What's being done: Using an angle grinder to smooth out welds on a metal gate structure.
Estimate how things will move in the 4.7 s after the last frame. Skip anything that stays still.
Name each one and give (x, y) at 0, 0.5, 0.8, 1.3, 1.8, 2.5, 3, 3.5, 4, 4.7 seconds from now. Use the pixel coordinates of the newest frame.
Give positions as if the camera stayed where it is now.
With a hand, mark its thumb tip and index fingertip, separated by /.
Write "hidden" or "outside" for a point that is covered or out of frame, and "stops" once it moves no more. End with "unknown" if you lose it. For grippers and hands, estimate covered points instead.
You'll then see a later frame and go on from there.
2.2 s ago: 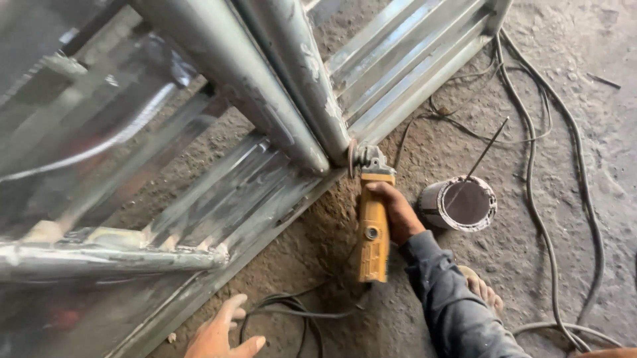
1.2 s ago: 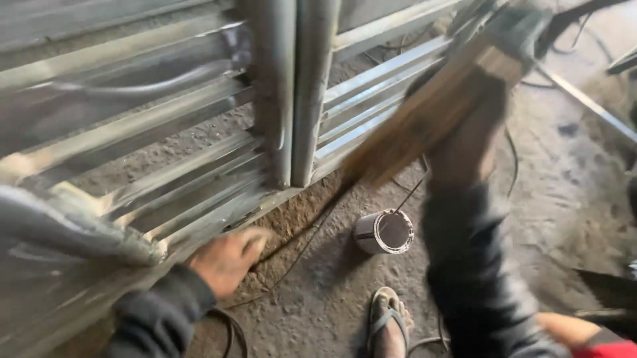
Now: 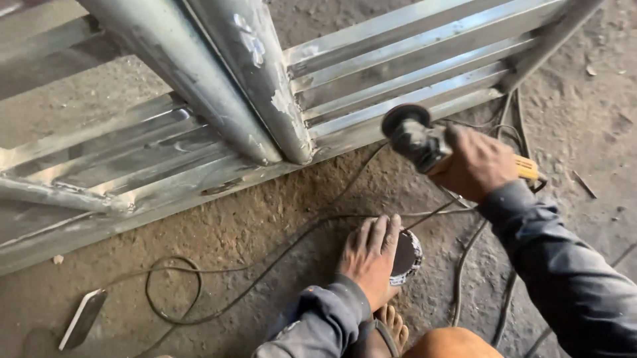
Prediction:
yellow angle grinder: (458, 159) (399, 164) (391, 168) (384, 168) (369, 153) (355, 166) (331, 189) (336, 190) (352, 192) (370, 190)
open can of filler with a stick: (402, 256) (402, 256) (402, 256) (402, 256) (402, 256) (324, 286) (319, 299) (314, 307) (226, 241) (214, 244)
left hand: (404, 296)/(398, 217) (330, 326)/(315, 248) (312, 341)/(303, 251) (269, 263)/(277, 252) (281, 321)/(284, 253) (295, 338)/(297, 260) (306, 337)/(301, 274) (307, 339)/(300, 274) (247, 264)/(197, 234) (342, 223)/(338, 230)
right hand: (431, 157)/(449, 139) (362, 164)/(366, 150) (347, 166)/(356, 152) (345, 182)/(365, 161) (347, 186)/(372, 141) (344, 199)/(356, 158) (333, 211)/(335, 175) (333, 216)/(341, 176) (340, 214)/(353, 183) (351, 207)/(361, 177)

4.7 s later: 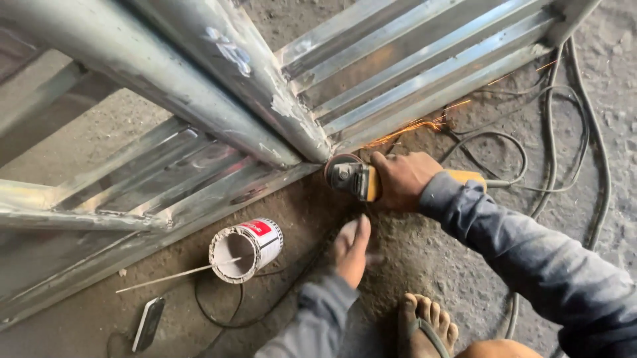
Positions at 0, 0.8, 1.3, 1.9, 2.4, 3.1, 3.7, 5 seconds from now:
yellow angle grinder: (393, 182) (416, 164) (421, 162) (416, 172) (416, 167) (382, 157) (354, 185) (370, 149)
left hand: (365, 220)/(364, 227) (396, 134)/(389, 154) (357, 154)/(379, 154) (351, 156)/(370, 154) (356, 158)/(373, 155) (398, 163)/(365, 159) (391, 219)/(326, 189) (416, 168)/(405, 143)
right hand: (375, 202)/(383, 169) (387, 176)/(386, 146) (379, 165)/(378, 147) (374, 168)/(373, 148) (374, 170)/(376, 151) (374, 176)/(395, 157) (335, 193)/(335, 165) (366, 197)/(384, 128)

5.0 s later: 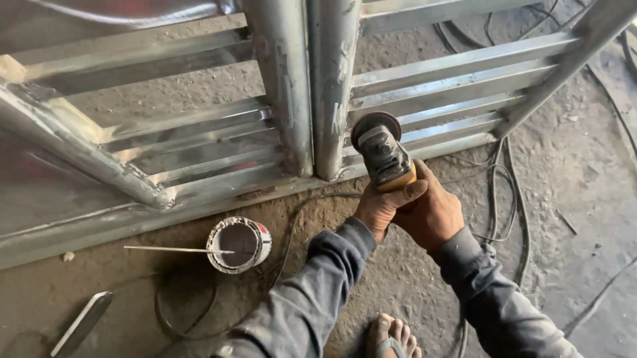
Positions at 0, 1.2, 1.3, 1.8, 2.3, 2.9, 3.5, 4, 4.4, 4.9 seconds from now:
yellow angle grinder: (393, 171) (380, 166) (380, 163) (377, 196) (372, 207) (384, 211) (380, 213) (380, 212) (376, 183) (364, 211)
left hand: (429, 190)/(417, 173) (418, 187)/(411, 165) (420, 178)/(409, 162) (395, 194)/(372, 183) (391, 195)/(360, 201) (411, 192)/(380, 208) (415, 194)/(371, 213) (416, 191)/(371, 207) (407, 180)/(378, 176) (404, 203)/(352, 210)
right hand: (384, 208)/(408, 157) (376, 201)/(395, 155) (377, 198)/(398, 149) (373, 213)/(366, 173) (368, 213)/(356, 185) (372, 216)/(359, 194) (364, 220)/(356, 201) (363, 215)/(352, 196) (369, 201)/(357, 167) (348, 224)/(345, 206)

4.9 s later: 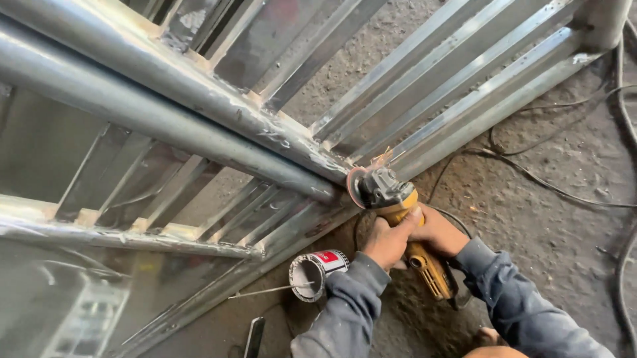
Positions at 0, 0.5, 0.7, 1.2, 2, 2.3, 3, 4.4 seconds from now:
yellow angle grinder: (401, 221) (415, 239) (420, 234) (430, 228) (427, 230) (418, 228) (425, 230) (410, 206)
left hand: (426, 207)/(394, 221) (433, 217)/(402, 229) (438, 212)/(407, 228) (441, 199)/(421, 221) (443, 201)/(417, 221) (441, 199)/(409, 218) (447, 200)/(420, 223) (438, 196)/(418, 189)
right hand: (387, 239)/(389, 217) (397, 238)/(399, 231) (403, 237)/(401, 232) (414, 230)/(410, 226) (410, 232)/(406, 222) (403, 234)/(398, 220) (411, 235)/(407, 226) (415, 217)/(427, 208)

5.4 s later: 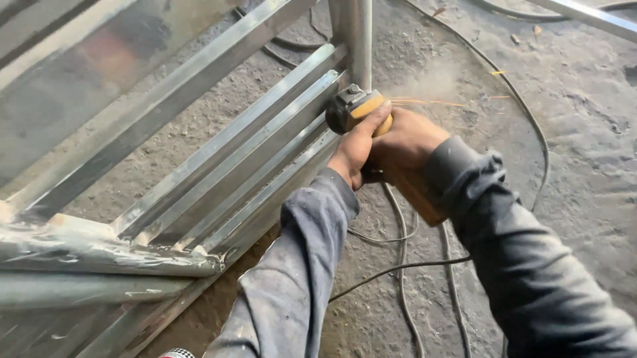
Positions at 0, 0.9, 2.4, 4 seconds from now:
yellow angle grinder: (383, 139) (283, 97) (391, 76) (377, 155)
left hand: (399, 101)/(389, 128) (156, 110)/(102, 8) (179, 64)/(124, 56) (129, 105)/(108, 117)
right hand: (353, 144)/(365, 139) (294, 68)/(289, 66) (360, 96)/(379, 88) (356, 156)/(361, 146)

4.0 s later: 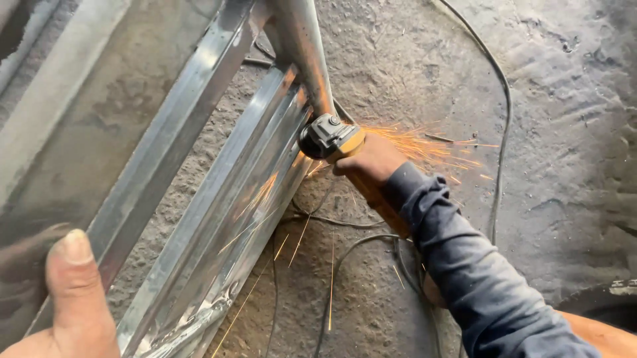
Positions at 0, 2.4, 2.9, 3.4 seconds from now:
yellow angle grinder: (356, 164) (322, 171) (327, 196) (333, 188)
left hand: (77, 235)/(56, 250) (133, 208)/(115, 214) unknown
right hand: (336, 172)/(337, 155) (306, 176)/(314, 154) (315, 182)/(320, 176) (321, 182)/(324, 172)

